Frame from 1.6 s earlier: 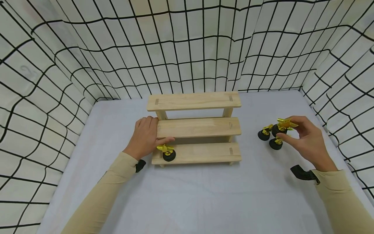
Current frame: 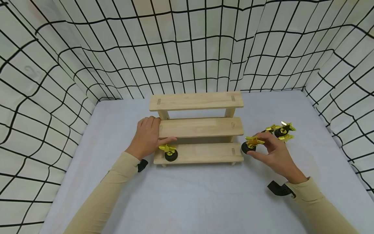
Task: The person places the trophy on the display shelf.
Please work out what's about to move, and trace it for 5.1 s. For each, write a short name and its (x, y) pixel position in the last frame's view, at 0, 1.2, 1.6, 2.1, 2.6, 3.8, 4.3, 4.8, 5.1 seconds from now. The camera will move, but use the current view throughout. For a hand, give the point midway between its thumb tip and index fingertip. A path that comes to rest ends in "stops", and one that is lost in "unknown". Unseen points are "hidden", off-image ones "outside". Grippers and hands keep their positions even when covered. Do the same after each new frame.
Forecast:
gold star trophy with black base: (250, 145) (230, 151) (228, 151) stops
right hand: (244, 148) (222, 153) (220, 153) (219, 152) (220, 152) (257, 140) (279, 135) (284, 135) (283, 135)

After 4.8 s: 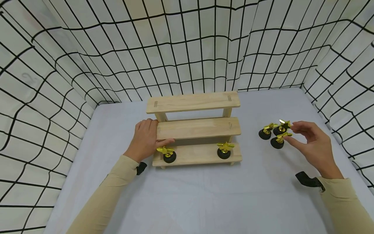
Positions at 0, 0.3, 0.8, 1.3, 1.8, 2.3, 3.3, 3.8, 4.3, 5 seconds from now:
right hand: (281, 133) (281, 134) (279, 135) (275, 138) (271, 140) (272, 142) (268, 144) stops

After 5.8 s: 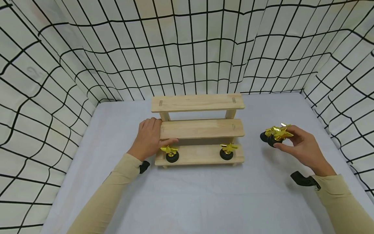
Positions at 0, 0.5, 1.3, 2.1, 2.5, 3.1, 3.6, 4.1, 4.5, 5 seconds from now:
gold star trophy with black base: (277, 137) (275, 132) (265, 123) (249, 116) (239, 115) (228, 113) (211, 111) (194, 113) (184, 115) (175, 119)
right hand: (268, 139) (264, 135) (257, 126) (241, 118) (231, 116) (220, 115) (204, 113) (186, 114) (176, 116) (167, 119)

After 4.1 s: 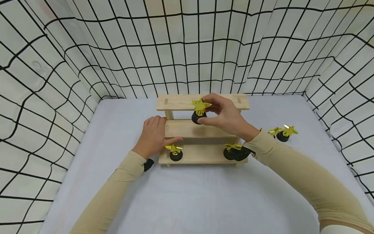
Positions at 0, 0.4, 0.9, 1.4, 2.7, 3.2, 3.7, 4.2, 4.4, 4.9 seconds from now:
gold star trophy with black base: (200, 112) (190, 114) (181, 118) (175, 121) (173, 125) stops
right hand: (192, 113) (182, 114) (173, 118) (167, 120) (164, 124) (164, 125) (167, 126) (173, 124) (176, 123) (187, 118)

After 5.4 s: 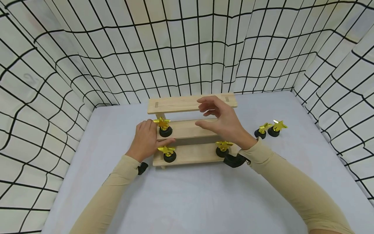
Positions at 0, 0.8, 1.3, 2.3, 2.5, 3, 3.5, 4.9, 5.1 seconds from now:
right hand: (190, 113) (229, 109) (248, 108) (279, 113) (280, 116) (278, 120) (273, 123) (269, 127) (270, 128)

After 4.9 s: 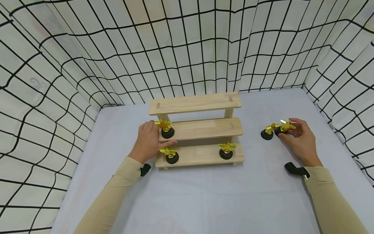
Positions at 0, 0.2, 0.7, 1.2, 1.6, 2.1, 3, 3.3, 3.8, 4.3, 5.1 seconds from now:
gold star trophy with black base: (283, 129) (284, 129) (284, 128) (284, 127) (287, 126) (288, 124) (289, 117) (288, 114) (285, 111) (275, 109) (252, 113)
right hand: (276, 127) (277, 128) (277, 128) (277, 127) (279, 127) (282, 125) (282, 118) (282, 116) (279, 111) (270, 110) (247, 114)

